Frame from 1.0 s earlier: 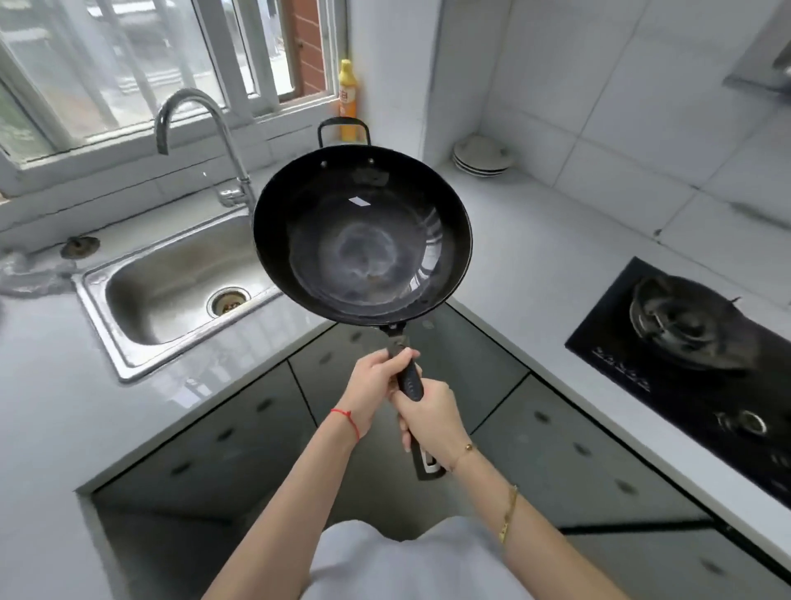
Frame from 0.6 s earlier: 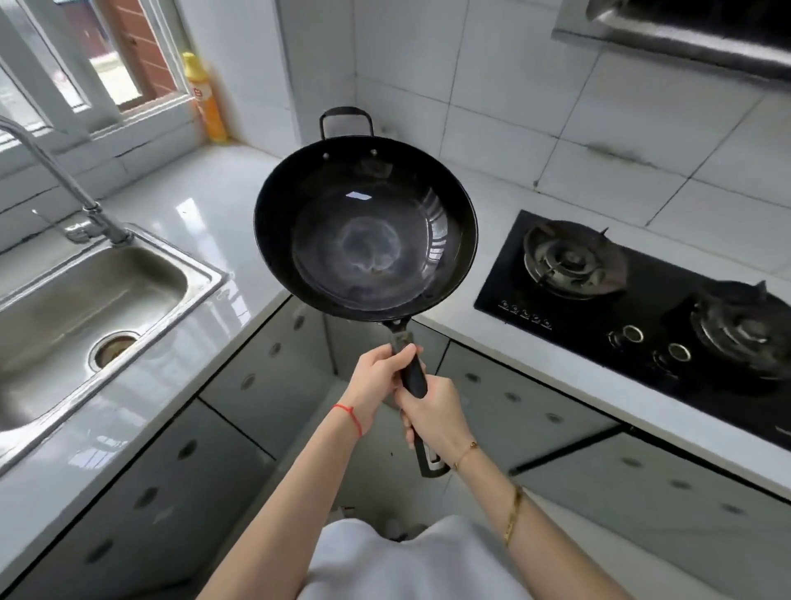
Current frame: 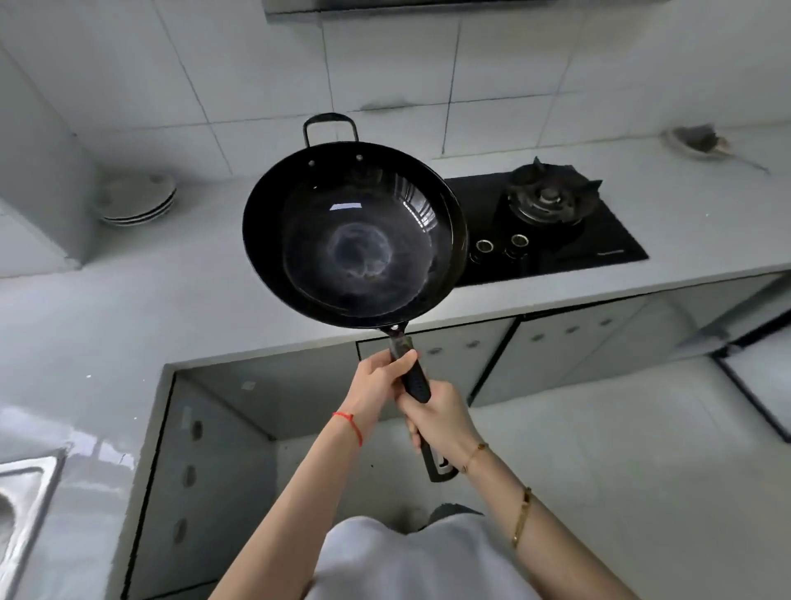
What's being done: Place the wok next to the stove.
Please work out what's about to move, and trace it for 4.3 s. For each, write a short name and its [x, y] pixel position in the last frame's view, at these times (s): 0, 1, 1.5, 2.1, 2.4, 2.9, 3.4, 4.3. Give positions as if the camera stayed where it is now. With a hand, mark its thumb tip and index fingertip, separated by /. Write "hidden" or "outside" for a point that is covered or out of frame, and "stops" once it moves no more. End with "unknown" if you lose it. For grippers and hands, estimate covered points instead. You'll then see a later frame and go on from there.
black wok with long handle: [356, 236] [714, 220] [783, 194] [776, 128] [767, 119] [751, 128] [722, 146] [710, 155]
left hand: [417, 353]/[420, 364] [734, 342]/[725, 349] outside/[790, 306] outside/[786, 219] [786, 190]/[780, 200] [777, 188]/[773, 197] [749, 206]/[746, 215] [739, 214]/[735, 221]
right hand: [401, 396]/[408, 417] [709, 377]/[726, 393] [774, 323]/[790, 335] [780, 226]/outside [776, 208]/[781, 216] [775, 210]/[777, 215] [753, 223]/[755, 230] [739, 236]/[741, 239]

